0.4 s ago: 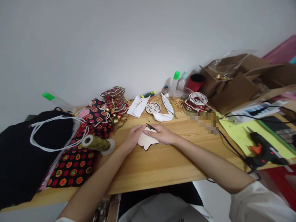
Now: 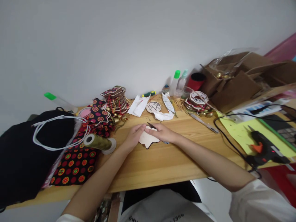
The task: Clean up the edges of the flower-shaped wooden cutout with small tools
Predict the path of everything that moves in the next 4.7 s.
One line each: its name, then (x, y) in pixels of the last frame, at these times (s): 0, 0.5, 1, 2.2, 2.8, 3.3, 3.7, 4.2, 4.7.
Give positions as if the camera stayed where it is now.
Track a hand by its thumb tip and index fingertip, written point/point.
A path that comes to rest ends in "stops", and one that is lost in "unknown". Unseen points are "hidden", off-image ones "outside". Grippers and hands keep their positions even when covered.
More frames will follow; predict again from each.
flower-shaped wooden cutout: (148, 137) (147, 138) (149, 137) (144, 130) (149, 132) (142, 130) (130, 123) (130, 126) (134, 140)
blue-handled thread snips: (156, 130) (156, 130) (156, 128) (160, 129) (158, 127) (155, 124) (153, 126) (148, 129) (150, 135)
left hand: (148, 125)/(149, 130) (149, 126)/(149, 130) (148, 125)/(149, 129) (144, 126)/(142, 131) (144, 129)/(145, 135) (145, 127)/(145, 129) (132, 118)/(131, 123) (133, 122)/(133, 126) (138, 139)/(136, 135)
right hand: (145, 131)/(147, 136) (145, 132)/(145, 135) (145, 130)/(146, 133) (150, 116)/(155, 129) (144, 124)/(154, 126) (146, 118)/(149, 124) (155, 127)/(154, 122) (148, 132)/(148, 126) (149, 134)/(149, 131)

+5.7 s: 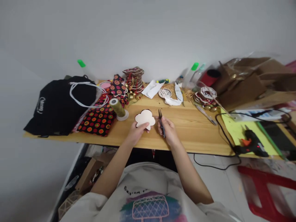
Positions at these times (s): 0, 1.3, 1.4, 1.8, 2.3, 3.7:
blue-handled thread snips: (162, 124) (158, 124) (157, 122) (161, 125) hidden (171, 114)
left hand: (151, 123)/(148, 120) (153, 124)/(148, 118) (153, 124)/(147, 118) (151, 123)/(146, 117) (149, 124)/(140, 115) (147, 144)/(141, 141)
right hand: (162, 117)/(157, 119) (160, 120)/(159, 127) (161, 120)/(159, 126) (165, 118)/(158, 123) unknown

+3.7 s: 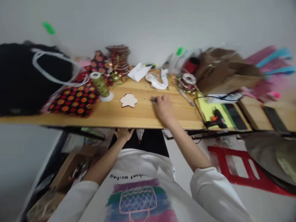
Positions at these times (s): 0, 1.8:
blue-handled thread snips: (157, 101) (156, 109)
right hand: (154, 103)/(157, 100) (228, 111)/(239, 113)

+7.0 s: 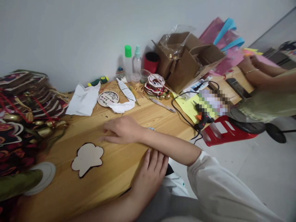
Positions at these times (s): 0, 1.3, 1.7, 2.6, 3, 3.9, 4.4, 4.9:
flower-shaped wooden cutout: (87, 158) (89, 155) (88, 154) (86, 157) (96, 127) (98, 130) (107, 138) (91, 127)
blue-handled thread snips: hidden hidden (135, 134) (119, 124) (130, 120) (121, 133) (120, 125) (120, 138)
left hand: (165, 170)/(166, 156) (100, 166)/(81, 149) (93, 161)/(79, 149) (99, 159)/(77, 150) (97, 126)/(95, 121) (90, 128)/(96, 125) (110, 145)/(108, 131) (83, 126)/(83, 123)
right hand: (99, 140)/(104, 133) (117, 136)/(122, 125) (130, 135)/(126, 129) (111, 122)/(115, 121) (110, 108)/(117, 113) (105, 123)/(113, 131) (103, 124)/(111, 124) (103, 134)/(110, 142)

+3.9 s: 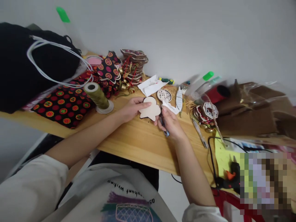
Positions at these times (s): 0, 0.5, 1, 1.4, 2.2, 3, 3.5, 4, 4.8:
flower-shaped wooden cutout: (150, 109) (150, 118) (146, 104) (146, 107) (145, 106) (145, 107) (146, 110) stops
blue-handled thread snips: (163, 122) (166, 117) (161, 125) (156, 122) (159, 131) (157, 123) stops
left hand: (152, 104)/(152, 105) (152, 123)/(154, 114) (149, 100)/(146, 98) (149, 104)/(148, 102) (149, 102)/(148, 100) (149, 105)/(147, 102) (150, 107)/(149, 104) stops
right hand: (163, 108)/(158, 117) (161, 108)/(160, 112) (159, 114)/(150, 122) (152, 120)/(148, 128) (150, 135)/(149, 132) (153, 124)/(155, 131) (154, 126)/(157, 131) (154, 126)/(157, 132) (154, 126)/(157, 134)

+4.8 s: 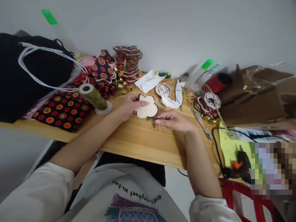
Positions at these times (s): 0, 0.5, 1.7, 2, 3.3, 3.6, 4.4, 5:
flower-shaped wooden cutout: (146, 107) (147, 106) (147, 105) (147, 105) (143, 101) (146, 104) (147, 106) (145, 102)
left hand: (150, 104)/(147, 101) (150, 104)/(147, 101) (150, 102)/(145, 100) (151, 102)/(145, 100) (146, 97)/(141, 95) (149, 101)/(144, 98) (151, 102)/(145, 100) (146, 98)/(144, 98)
right hand: (155, 122)/(159, 130) (155, 122)/(159, 130) (155, 121)/(156, 118) (155, 121)/(157, 119) (154, 122)/(155, 119) (156, 120)/(157, 118) (155, 121)/(157, 118) (158, 117)/(159, 113)

